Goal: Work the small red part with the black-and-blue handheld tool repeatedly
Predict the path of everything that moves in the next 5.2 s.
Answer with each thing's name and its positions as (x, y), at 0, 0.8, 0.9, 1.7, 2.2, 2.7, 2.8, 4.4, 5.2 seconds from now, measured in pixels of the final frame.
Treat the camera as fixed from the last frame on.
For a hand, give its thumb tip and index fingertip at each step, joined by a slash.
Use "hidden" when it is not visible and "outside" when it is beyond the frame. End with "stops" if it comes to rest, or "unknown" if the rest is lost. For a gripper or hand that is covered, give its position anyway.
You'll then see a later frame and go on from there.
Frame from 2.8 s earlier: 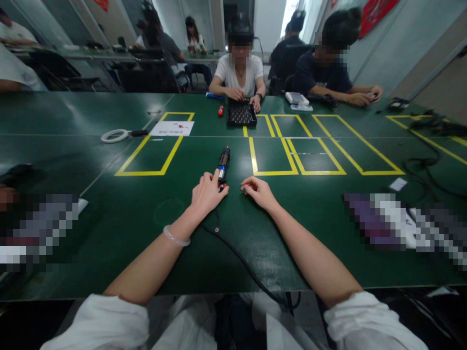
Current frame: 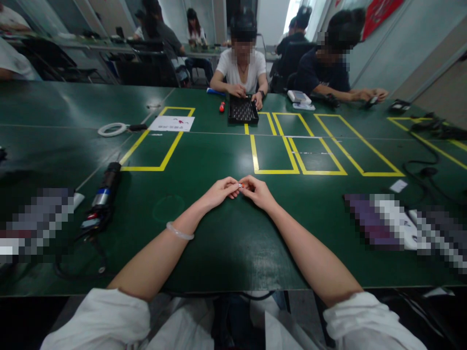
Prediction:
black-and-blue corded electric screwdriver: (103, 195) (103, 195) (103, 195) (103, 195) (103, 195) (103, 195) (103, 195) hidden (228, 171)

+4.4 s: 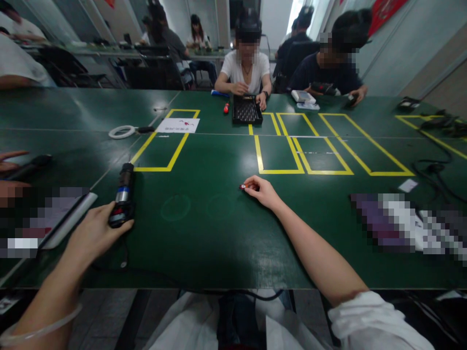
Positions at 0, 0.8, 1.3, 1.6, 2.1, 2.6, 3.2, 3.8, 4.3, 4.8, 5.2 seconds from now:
black-and-blue corded electric screwdriver: hidden (235, 170) (241, 170) (240, 170) (241, 170) (236, 168) (167, 178) (130, 190) stops
small red part: (243, 187) (245, 186) (243, 186) (242, 184) (243, 183) (233, 182) (189, 194) (126, 210) (117, 206) (195, 182) (245, 184)

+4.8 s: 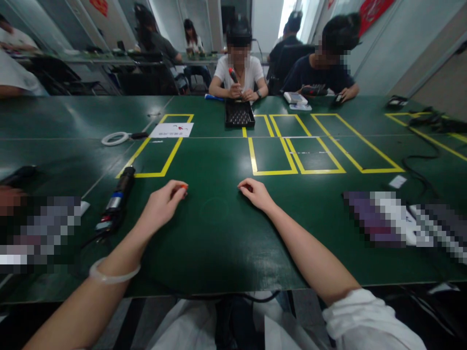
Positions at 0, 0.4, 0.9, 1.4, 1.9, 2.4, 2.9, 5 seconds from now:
black-and-blue corded electric screwdriver: (115, 199) (115, 199) (115, 199) (115, 199) (115, 199) (115, 199) (115, 199) (126, 199)
small red part: (185, 187) (237, 187) (237, 187) (236, 187) (235, 188) stops
left hand: (185, 190)/(186, 187) (239, 186)/(241, 178) (237, 187)/(236, 189) (237, 191)/(235, 188) (236, 192)/(233, 187) (236, 193)/(233, 187) (236, 193)/(234, 187) (131, 224)/(124, 208)

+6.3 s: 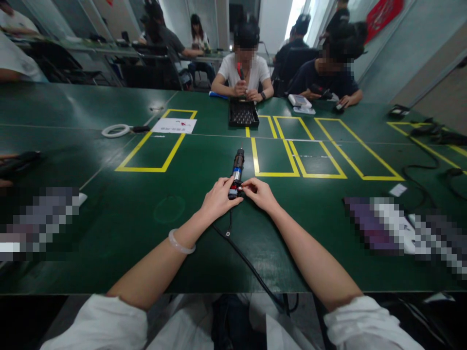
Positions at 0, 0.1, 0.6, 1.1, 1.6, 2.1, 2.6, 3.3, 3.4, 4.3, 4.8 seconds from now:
black-and-blue corded electric screwdriver: (236, 174) (236, 174) (238, 172) (235, 172) (161, 183) (101, 197) stops
small red part: (240, 189) (240, 189) (241, 187) (233, 189) (159, 202) (98, 217) (92, 210) (240, 187) stops
left hand: (241, 199)/(236, 178) (241, 199)/(236, 177) (247, 191)/(238, 175) (238, 191)/(232, 173) (166, 200)/(155, 186) (106, 216)/(93, 204) (101, 211)/(90, 213) (242, 187)/(245, 178) (241, 186)/(244, 178) (240, 192)/(239, 187) (241, 193)/(238, 186)

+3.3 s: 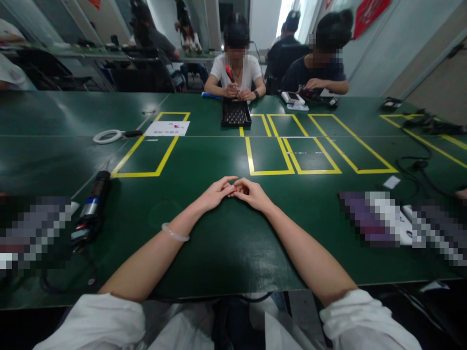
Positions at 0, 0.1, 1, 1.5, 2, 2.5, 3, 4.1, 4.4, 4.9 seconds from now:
black-and-blue corded electric screwdriver: (92, 206) (92, 206) (92, 206) (92, 206) (92, 206) (92, 206) (92, 206) (92, 206) (92, 206) (106, 202)
left hand: (235, 187)/(238, 179) (234, 186)/(238, 179) (233, 192)/(232, 188) (234, 194)/(231, 187) (234, 193)/(232, 189) (234, 193)/(231, 188) (233, 195)/(232, 188) (229, 197)/(232, 188) (183, 205)/(184, 187) unknown

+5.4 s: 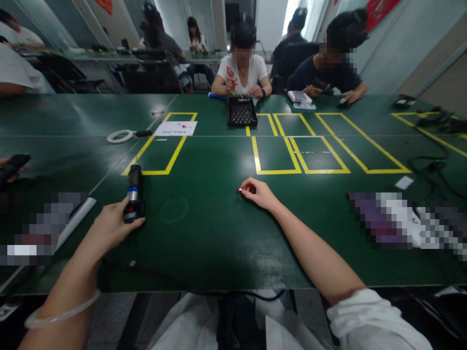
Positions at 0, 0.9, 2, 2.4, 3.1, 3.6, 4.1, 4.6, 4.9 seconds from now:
black-and-blue corded electric screwdriver: (134, 194) (239, 173) (240, 172) (228, 170) (141, 185) (130, 189) stops
small red part: (240, 191) (242, 188) (242, 187) (225, 186) (137, 204) (125, 206) (147, 192) (240, 188) (240, 190)
left hand: (142, 215)/(135, 200) (241, 197)/(240, 177) (245, 188)/(238, 173) (229, 188)/(223, 170) (145, 202)/(132, 188) (132, 207)/(121, 204) (151, 196)/(147, 193) (243, 187)/(245, 180) (237, 183)/(241, 181)

